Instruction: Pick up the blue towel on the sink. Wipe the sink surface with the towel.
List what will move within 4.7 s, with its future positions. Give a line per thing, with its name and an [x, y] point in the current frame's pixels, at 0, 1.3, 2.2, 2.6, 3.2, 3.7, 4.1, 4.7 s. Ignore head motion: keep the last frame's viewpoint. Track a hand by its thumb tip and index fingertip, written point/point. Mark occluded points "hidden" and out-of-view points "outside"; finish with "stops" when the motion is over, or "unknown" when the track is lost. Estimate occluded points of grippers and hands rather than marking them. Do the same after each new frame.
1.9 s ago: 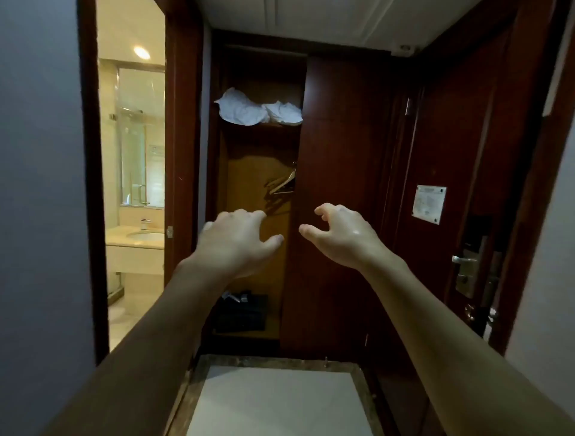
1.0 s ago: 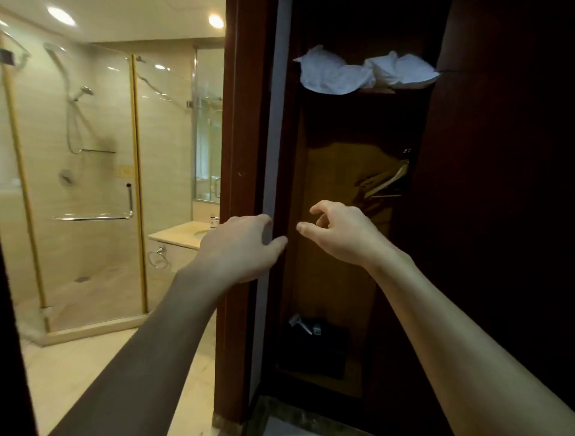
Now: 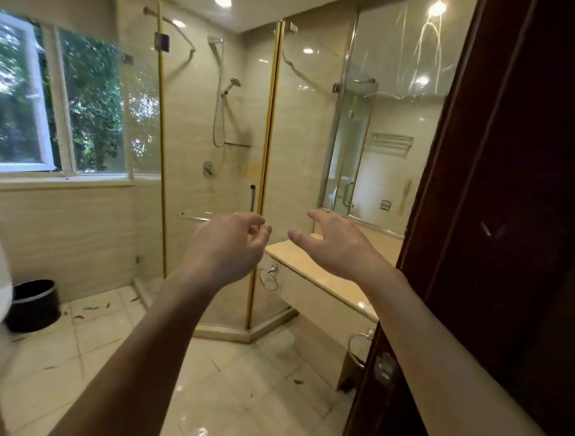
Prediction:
blue towel: hidden [423, 281] [423, 281] [423, 281] [421, 281] [416, 262] [387, 255] [362, 252]
left hand: [272, 226]/[269, 219] [319, 193]/[319, 189] [371, 193]/[374, 190] [404, 240]/[403, 241] [413, 276]/[407, 277] [411, 256]/[413, 261] [382, 249]/[386, 256] [356, 241]/[361, 245]
right hand: [288, 228]/[306, 203] [327, 192]/[337, 191] [372, 190]/[384, 190] [413, 242]/[421, 248] [425, 283]/[440, 290] [420, 261]/[428, 262] [393, 248]/[399, 250] [371, 259]/[358, 265]

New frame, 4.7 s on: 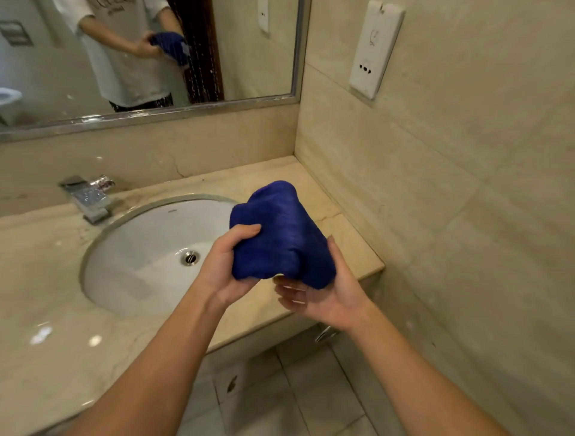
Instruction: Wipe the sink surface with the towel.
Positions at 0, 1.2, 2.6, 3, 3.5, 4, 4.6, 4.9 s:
blue towel: [281, 236] [309, 261] [307, 251] [307, 255] [307, 256] [306, 233] [247, 27] outside
left hand: [262, 231]/[272, 224] [295, 254]/[288, 246] [293, 241]/[289, 236] [293, 250]/[295, 241] [293, 250]/[300, 241] [291, 220]/[300, 216] [231, 1]/[248, 12] outside
right hand: [321, 238]/[284, 264] [326, 249]/[329, 247] [320, 254]/[334, 261] [319, 253]/[334, 261] [318, 253]/[330, 264] [324, 236]/[341, 241] [290, 27]/[286, 13] outside

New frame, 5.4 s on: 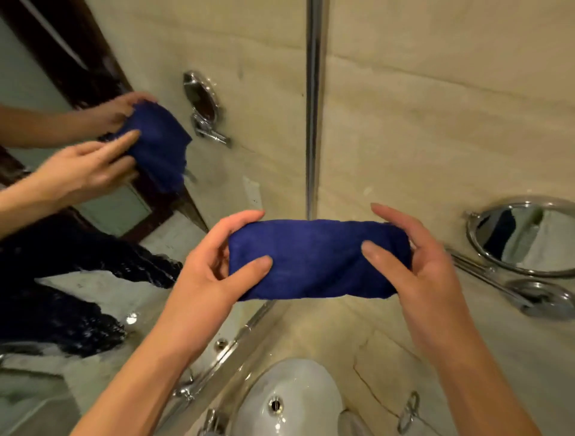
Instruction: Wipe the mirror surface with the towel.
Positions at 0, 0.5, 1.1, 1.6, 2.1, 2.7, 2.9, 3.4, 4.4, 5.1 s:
blue towel: [317, 259] [265, 24] hidden hidden hidden hidden hidden hidden hidden hidden
left hand: [280, 263]/[267, 211] outside unknown
right hand: [365, 245]/[372, 205] outside unknown

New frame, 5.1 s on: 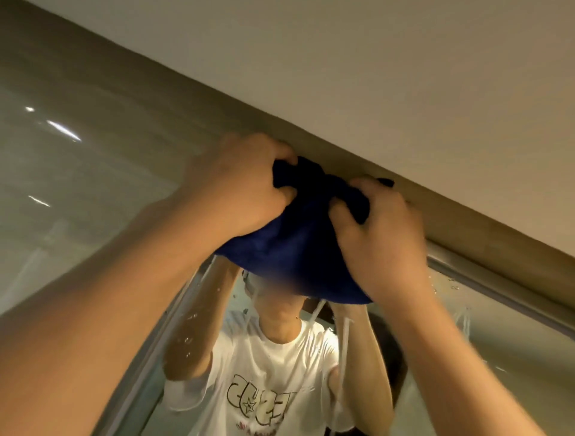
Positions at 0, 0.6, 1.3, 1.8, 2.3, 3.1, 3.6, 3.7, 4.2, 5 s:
blue towel: [304, 232] [356, 264] [393, 286] [409, 294] [475, 329] [568, 377] [396, 292] [411, 297] outside outside
left hand: [293, 185]/[302, 152] [346, 225]/[356, 200] [373, 243]/[384, 219] [399, 252]/[403, 227] [463, 286]/[466, 261] [552, 325]/[559, 290] [394, 252]/[391, 227] [410, 257]/[407, 231] outside outside
right hand: [328, 196]/[327, 184] [385, 239]/[386, 222] [415, 259]/[414, 239] [443, 266]/[434, 247] [511, 298]/[522, 279] outside [434, 262]/[445, 242] [450, 269]/[459, 251] outside outside

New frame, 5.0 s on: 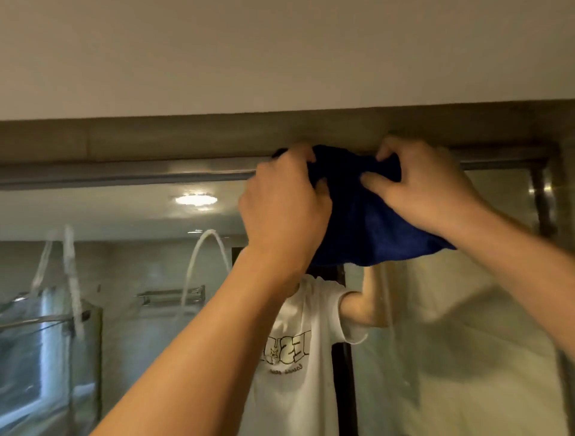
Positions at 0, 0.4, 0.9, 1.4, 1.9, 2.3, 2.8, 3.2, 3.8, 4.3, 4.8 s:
blue towel: [359, 209] [345, 212] [467, 210] [418, 211] [487, 209] [413, 210] [497, 205] [354, 210] [513, 207] [550, 177] [542, 177]
left hand: [319, 172]/[312, 147] [322, 176]/[315, 154] [435, 168]/[432, 149] [410, 175]/[403, 158] [464, 175]/[459, 157] [407, 175]/[399, 154] [481, 167]/[475, 142] [344, 177]/[340, 155] [497, 165]/[478, 140] [519, 176]/[509, 128] [572, 201]/[559, 177]
right hand: [353, 175]/[367, 165] [358, 171]/[372, 152] [461, 172]/[471, 151] [436, 170]/[443, 138] [502, 171]/[516, 150] [441, 170]/[460, 145] [510, 164]/[540, 132] [383, 168]/[401, 136] [538, 180]/[552, 159] outside [569, 151]/[551, 128]

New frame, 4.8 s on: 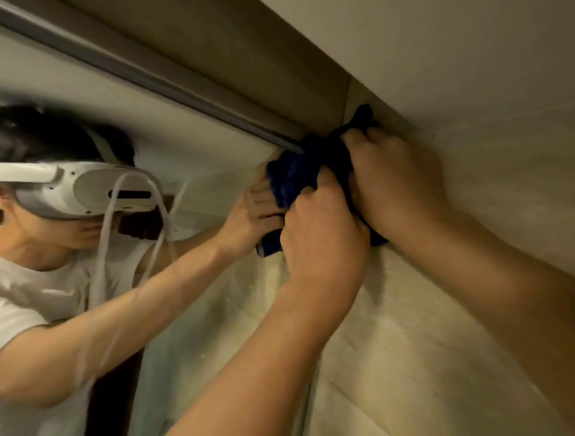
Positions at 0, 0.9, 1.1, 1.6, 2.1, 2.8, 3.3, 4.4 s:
blue towel: [328, 175] [328, 187] [323, 195] [312, 305] [319, 218] [316, 301] [300, 308] [291, 373]
left hand: [339, 204]/[338, 178] [335, 209]/[329, 193] [334, 197]/[323, 204] [324, 324]/[313, 320] [326, 240]/[319, 231] [310, 331]/[292, 288] [325, 339]/[303, 340] [311, 417]/[291, 396]
right hand: [352, 156]/[348, 130] [353, 171]/[346, 150] [343, 173]/[338, 155] [324, 279]/[311, 250] [336, 197]/[331, 168] [333, 266]/[324, 235] [309, 286]/[311, 261] [314, 373]/[316, 360]

